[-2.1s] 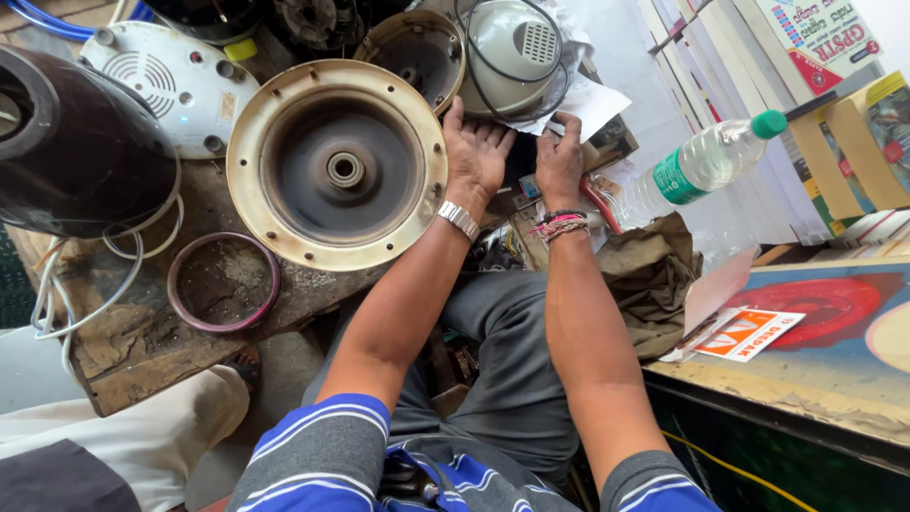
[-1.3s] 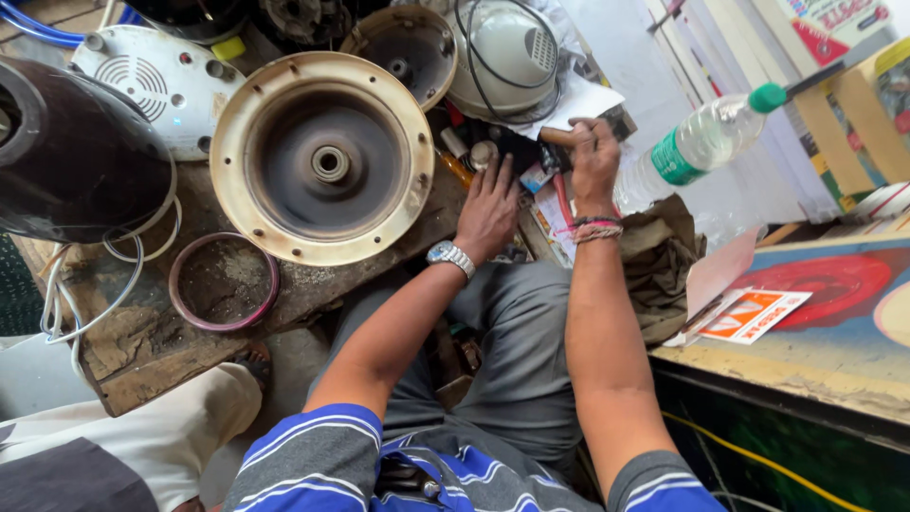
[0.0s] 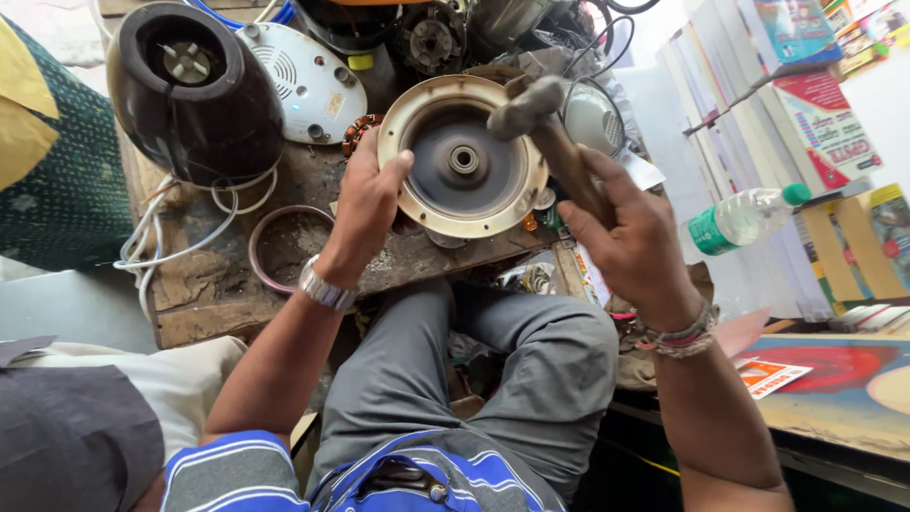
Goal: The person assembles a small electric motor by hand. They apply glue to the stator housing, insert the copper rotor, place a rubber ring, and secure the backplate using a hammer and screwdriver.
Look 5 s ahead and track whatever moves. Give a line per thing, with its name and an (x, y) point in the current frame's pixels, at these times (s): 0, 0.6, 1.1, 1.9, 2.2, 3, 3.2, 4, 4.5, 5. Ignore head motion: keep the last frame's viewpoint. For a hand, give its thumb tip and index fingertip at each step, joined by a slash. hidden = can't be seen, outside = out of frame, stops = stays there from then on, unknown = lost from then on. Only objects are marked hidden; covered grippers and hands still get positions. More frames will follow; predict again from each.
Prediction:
wooden-handled ball-peen hammer: (557, 149) (544, 136) (571, 109) (568, 251) (536, 249) (553, 236) stops
cream motor cover with flat holed flange: (464, 158) (478, 159) (482, 162) (372, 232) (382, 295) (528, 258) (528, 256) (530, 285) (530, 258) (540, 262)
left hand: (409, 149)/(411, 127) (427, 134)/(436, 110) (432, 136)/(442, 114) (313, 217)/(329, 182) (337, 278)/(349, 250) (497, 282)/(510, 251) (508, 284)/(527, 250) (484, 270)/(530, 298) (477, 232)/(529, 269) (481, 234)/(535, 269)
right hand: (569, 210)/(590, 154) (562, 198)/(572, 128) (569, 192)/(585, 123) (570, 279)/(578, 248) (564, 259)/(527, 246) (548, 292)/(561, 258) (540, 295)/(556, 258) (527, 320)/(556, 250) (595, 307)/(548, 351) (524, 339)/(569, 261)

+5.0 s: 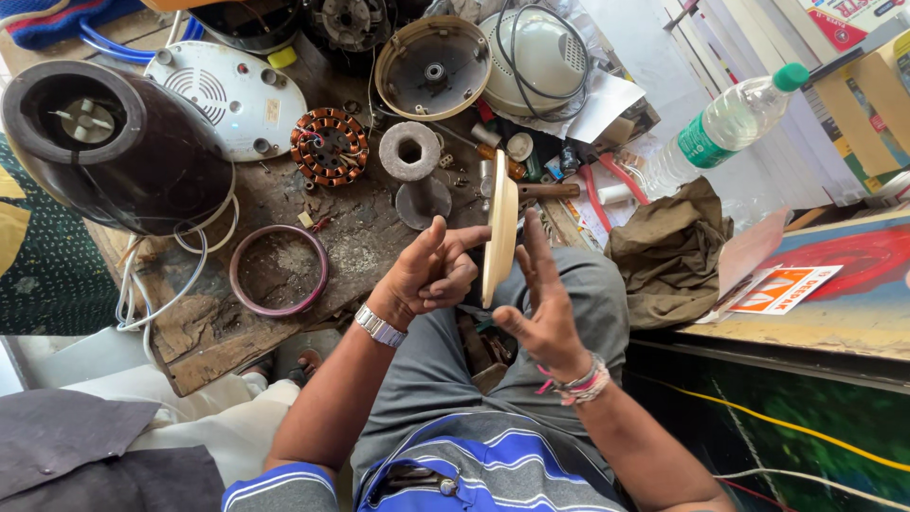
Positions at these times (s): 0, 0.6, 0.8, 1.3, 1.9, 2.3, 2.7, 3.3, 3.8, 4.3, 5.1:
wooden-handled ball-peen hammer: (529, 191) (529, 191) (529, 191) (529, 191) (529, 191) (529, 191) (520, 187) (516, 190) (580, 55) (462, 107) (446, 103)
cream motor cover with flat holed flange: (499, 230) (504, 263) (455, 278) (321, 267) (272, 265) stops
deep cream motor housing with screw posts: (432, 68) (432, 68) (432, 68) (432, 68) (432, 68) (433, 65) (459, 53) (411, 142) stops
left hand: (432, 216)/(507, 234) (456, 265)/(507, 268) (440, 317)/(461, 282) (379, 284)/(329, 267) (356, 199)/(346, 195) (408, 76)/(397, 87) (404, 72)/(414, 77) (331, 151)/(346, 111) (332, 116)/(342, 75) stops
right hand: (499, 317)/(536, 218) (476, 330)/(521, 257) (457, 365)/(467, 285) (376, 345)/(370, 281) (443, 313)/(422, 285) (466, 275)/(459, 262) (532, 201)/(528, 176) (525, 198)/(520, 179) (587, 128)/(610, 54) (511, 159)/(498, 98) (500, 156)/(477, 105)

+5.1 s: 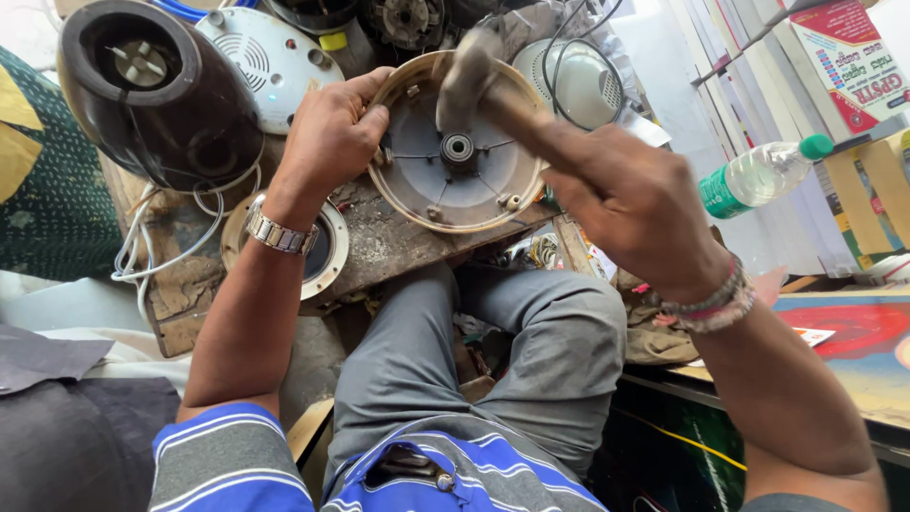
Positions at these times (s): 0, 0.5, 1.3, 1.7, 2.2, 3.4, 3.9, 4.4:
wooden-handled ball-peen hammer: (515, 117) (503, 147) (529, 237) (551, 215) stops
deep cream motor housing with screw posts: (458, 144) (460, 145) (471, 144) (488, 158) (585, 216) (540, 269) (518, 278) (529, 287)
left hand: (384, 107)/(397, 68) (381, 108)/(399, 71) (372, 145)/(396, 131) (415, 207)/(414, 148) (551, 288)/(567, 244) (516, 315)/(526, 276) (484, 300)/(503, 296) (476, 317)/(520, 284)
right hand: (549, 176)/(541, 123) (536, 198)/(527, 144) (540, 254)/(529, 234) (572, 245)/(535, 206) (627, 262)/(643, 232) (523, 331)/(556, 296) (525, 368)/(533, 264) (531, 307)/(514, 255)

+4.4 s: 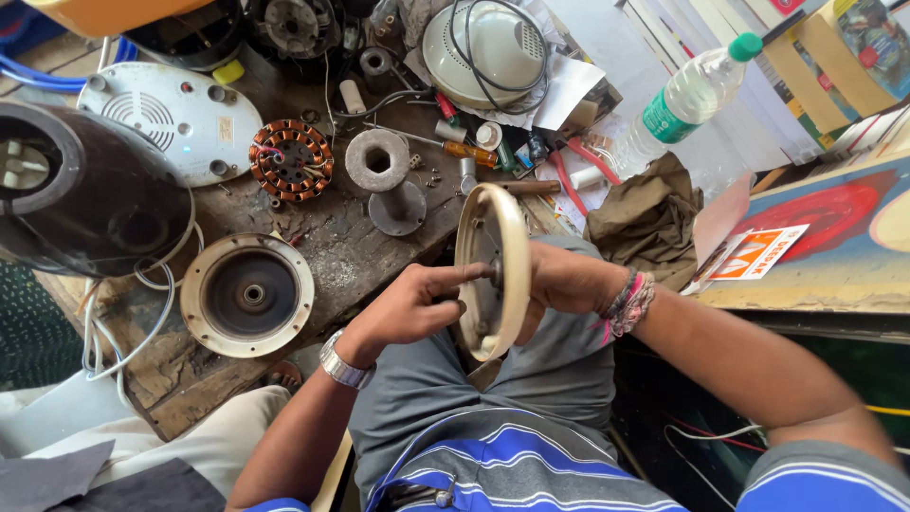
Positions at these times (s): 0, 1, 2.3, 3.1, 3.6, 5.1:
deep cream motor housing with screw posts: (492, 272) (478, 242) (475, 246) (439, 283) (250, 296) (411, 308)
grey metal spool-shaped stand: (384, 178) (384, 178) (384, 178) (384, 178) (384, 178) (499, 265)
left hand: (454, 311)/(488, 266) (450, 274)/(483, 254) (450, 280)/(481, 248) (355, 275)/(343, 253) (154, 249)/(180, 235) (365, 263)/(366, 282)
right hand: (501, 290)/(476, 238) (559, 255)/(534, 192) (511, 303)/(497, 207) (493, 263)/(481, 239) (407, 241)/(406, 244) (498, 260)/(483, 249)

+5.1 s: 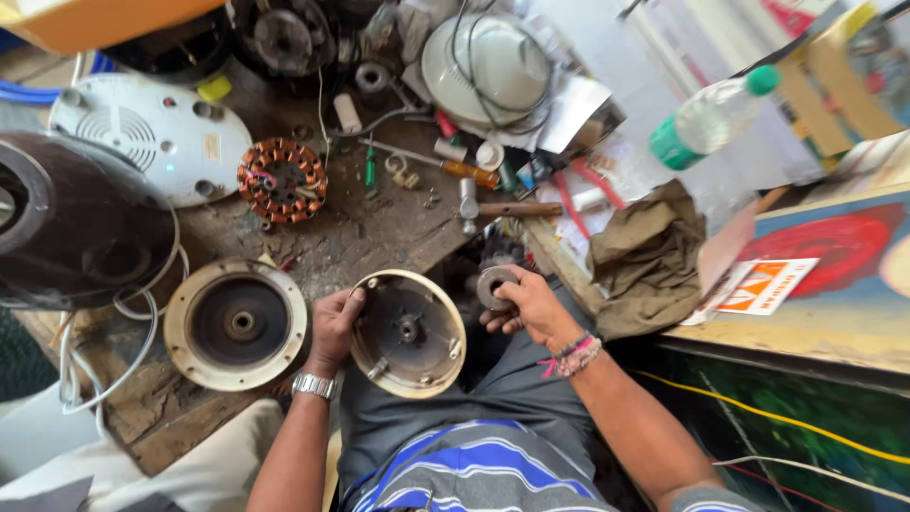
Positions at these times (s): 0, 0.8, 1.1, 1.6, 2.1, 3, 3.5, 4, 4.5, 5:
deep cream motor housing with screw posts: (408, 333) (405, 353) (405, 350) (398, 317) (393, 276) (401, 252) (450, 242) (431, 233) (376, 243) (374, 241)
left hand: (361, 286)/(362, 306) (352, 322)/(356, 333) (353, 319)/(354, 336) (343, 281)/(348, 301) (329, 247)/(354, 268) (334, 251)/(363, 270) (336, 256)/(331, 240) (291, 296)/(282, 290) (421, 296)/(384, 257) (414, 291)/(373, 255)
right hand: (498, 284)/(483, 272) (445, 308)/(443, 304) (443, 316)/(441, 313) (474, 341)/(464, 333) (546, 326)/(534, 312) (503, 306)/(507, 271) (488, 270)/(486, 253) (465, 260)/(469, 235) (504, 179)/(506, 182) (579, 138)/(590, 110)

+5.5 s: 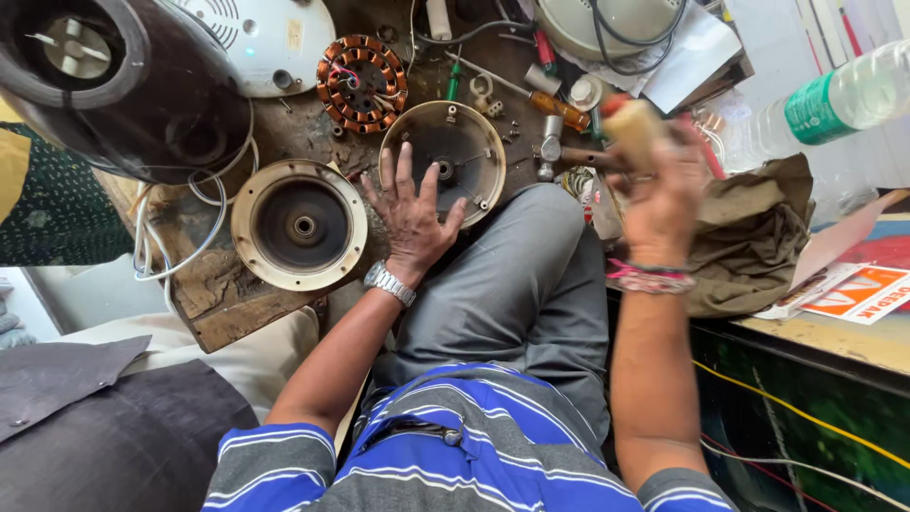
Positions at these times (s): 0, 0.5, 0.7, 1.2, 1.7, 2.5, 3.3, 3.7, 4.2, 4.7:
small squeeze bottle with red nozzle: (636, 129) (500, 162) stops
right hand: (663, 147)/(675, 128) (487, 175)/(517, 139) stops

